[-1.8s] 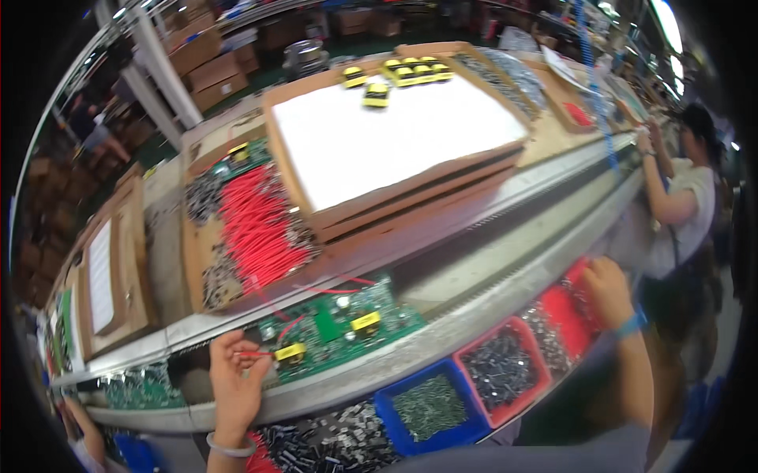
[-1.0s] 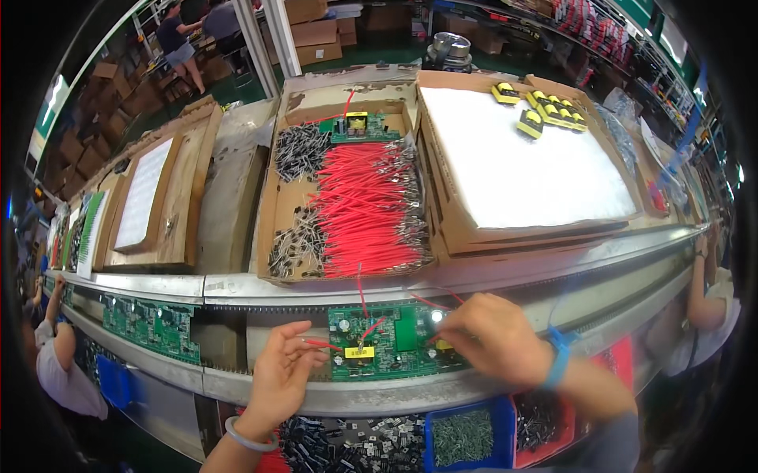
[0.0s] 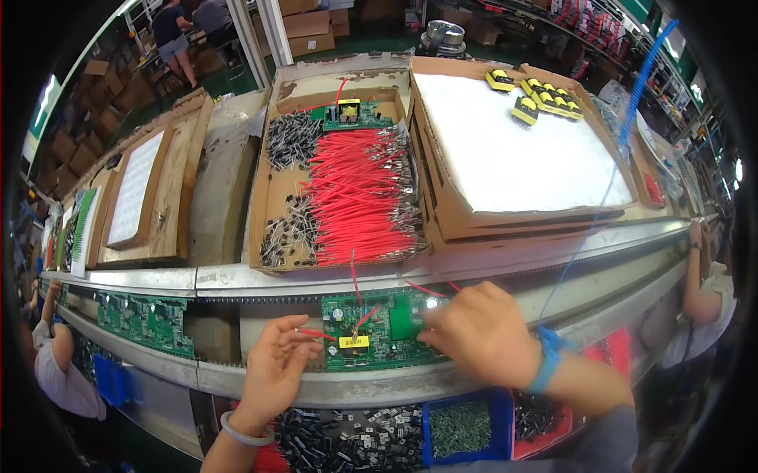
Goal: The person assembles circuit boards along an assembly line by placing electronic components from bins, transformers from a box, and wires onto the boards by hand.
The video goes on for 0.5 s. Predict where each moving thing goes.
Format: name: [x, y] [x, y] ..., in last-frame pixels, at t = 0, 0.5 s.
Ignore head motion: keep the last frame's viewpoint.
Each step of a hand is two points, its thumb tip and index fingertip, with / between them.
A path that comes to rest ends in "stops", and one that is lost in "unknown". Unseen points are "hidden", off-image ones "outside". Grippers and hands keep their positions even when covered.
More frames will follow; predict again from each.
green circuit board with yellow transformers and red wires: [392, 330] [490, 307]
left hand: [307, 347]/[303, 317] [405, 338]/[422, 301]
right hand: [436, 337]/[429, 314] [421, 392]/[424, 356]

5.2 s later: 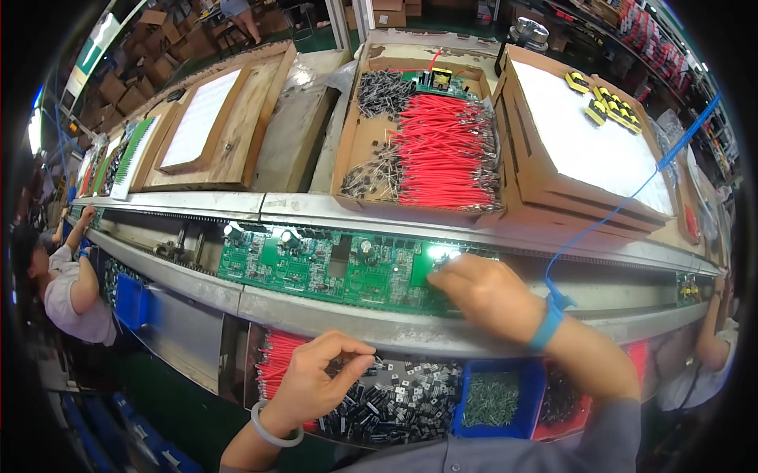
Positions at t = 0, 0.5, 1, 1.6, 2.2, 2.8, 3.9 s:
left hand: [366, 362]/[367, 357] [369, 367]/[376, 354] [361, 289]/[364, 278] [362, 281]/[369, 272] [375, 289]/[382, 280] [361, 289]/[371, 279] [370, 301]/[368, 287]
right hand: [454, 295]/[438, 279] [451, 294]/[440, 280] [479, 303]/[477, 295] [478, 302]/[478, 297] [478, 302]/[479, 297] [487, 413]/[488, 404] [496, 413]/[496, 404]

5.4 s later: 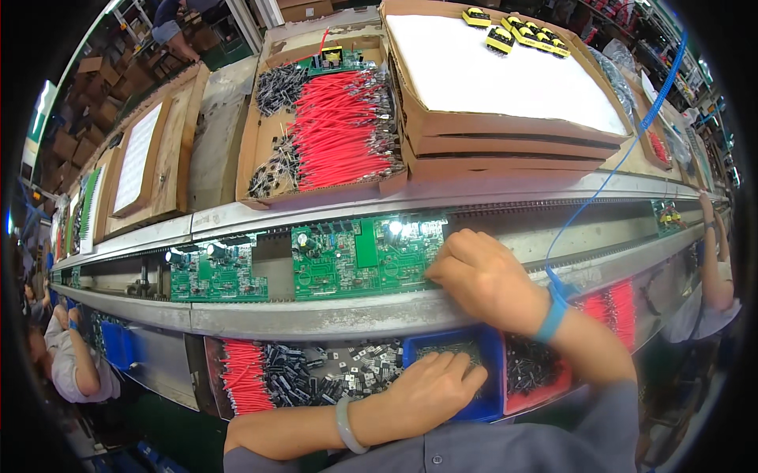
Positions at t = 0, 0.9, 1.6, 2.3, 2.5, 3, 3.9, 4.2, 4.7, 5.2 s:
left hand: [459, 389]/[463, 382] [453, 383]/[457, 374] [403, 366]/[423, 348] [319, 293]/[322, 286] [317, 295]/[324, 288] [325, 293]/[324, 286] [477, 366]/[491, 348] [524, 361]/[527, 349] [524, 374]/[526, 361] [431, 323]/[450, 307]
right hand: [449, 284]/[439, 275] [446, 285]/[433, 277] [544, 367]/[554, 359] [542, 357]/[546, 354] [543, 355]/[547, 350] [544, 349]/[546, 342] [544, 326]/[546, 313] [494, 286]/[497, 274] [459, 259]/[466, 255] [465, 268]/[468, 262]

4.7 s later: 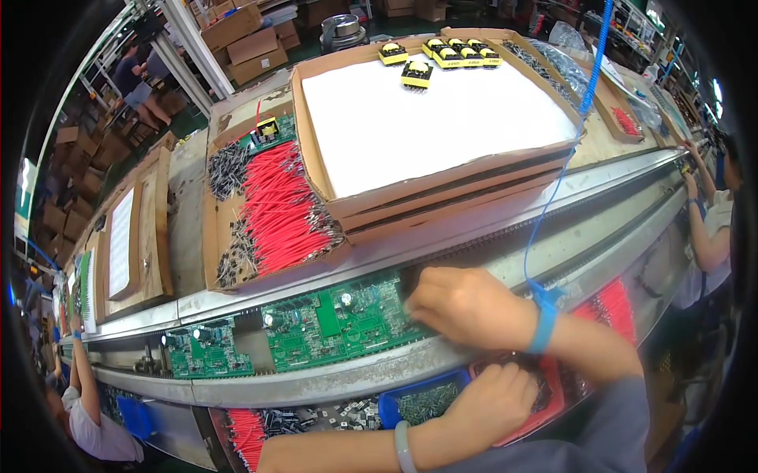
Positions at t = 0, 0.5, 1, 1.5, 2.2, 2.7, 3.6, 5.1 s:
left hand: [512, 404]/[513, 391] [403, 376]/[416, 360] [395, 371]/[407, 358] [325, 383]/[323, 372] [304, 350]/[310, 343] [305, 354]/[311, 343] [309, 377]/[319, 350] [329, 428]/[338, 416]
right hand: [419, 312]/[427, 307] [427, 320]/[430, 313] [423, 320]/[423, 310] [424, 324]/[424, 318] [415, 320]/[422, 307] [414, 320]/[423, 308] [373, 435]/[371, 424] [404, 334]/[403, 330]

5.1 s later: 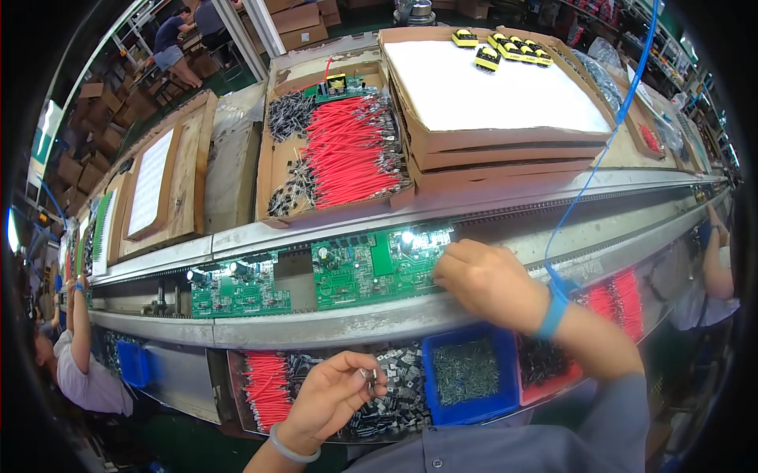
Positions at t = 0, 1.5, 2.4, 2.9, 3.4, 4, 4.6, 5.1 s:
small metal terminal: [370, 377] hidden hidden hidden hidden [314, 314] hidden hidden
left hand: [362, 375]/[374, 363] [340, 326]/[343, 306] [400, 294]/[403, 283] [404, 292]/[406, 285] [410, 295]/[413, 289] [321, 322]/[325, 296] [312, 318]/[313, 306] [323, 308]/[321, 301]
right hand: [450, 282]/[450, 277] [394, 380]/[399, 371] [379, 421]/[376, 409] [380, 420]/[383, 411] [382, 424]/[381, 413] [374, 314]/[373, 304] [366, 299]/[364, 291] [348, 387]/[347, 377]

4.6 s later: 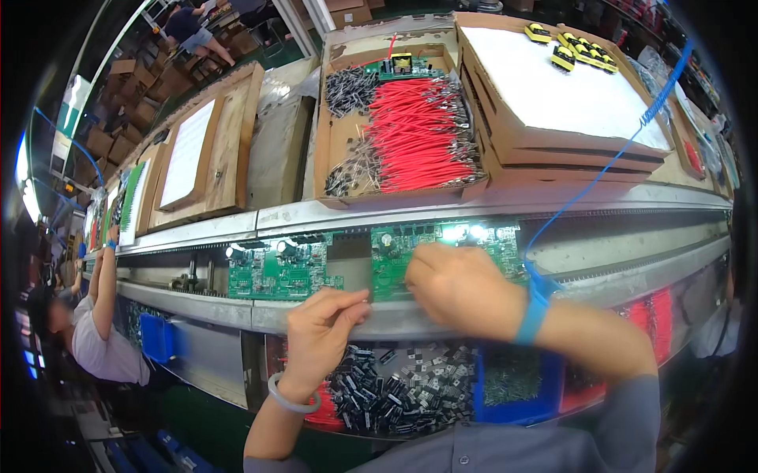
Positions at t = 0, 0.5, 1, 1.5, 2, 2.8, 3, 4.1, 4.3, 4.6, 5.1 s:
black cylindrical capacitor: hidden hidden hidden [471, 303] [477, 259] [469, 256] [467, 260] hidden hidden hidden hidden
black cylindrical capacitor: hidden hidden hidden hidden hidden [401, 374] [384, 357] [370, 304] [368, 290] [377, 277] [375, 278]
left hand: [364, 307]/[366, 294] [376, 298]/[376, 290] [380, 295]/[380, 289] [385, 296]/[388, 290] [404, 396]/[406, 379] [397, 384]/[405, 362] [384, 368]/[390, 347] [362, 311]/[366, 289] [360, 298]/[363, 283] [369, 286]/[371, 274] [372, 285]/[373, 274]
right hand: [424, 292]/[423, 283] [393, 382]/[393, 371] [395, 389]/[396, 375] [477, 314]/[480, 295] [483, 264]/[483, 253] [478, 265]/[480, 256] [477, 272]/[478, 264] [483, 282]/[478, 273] [485, 285]/[483, 276] [484, 286]/[482, 278] [476, 287]/[478, 282]

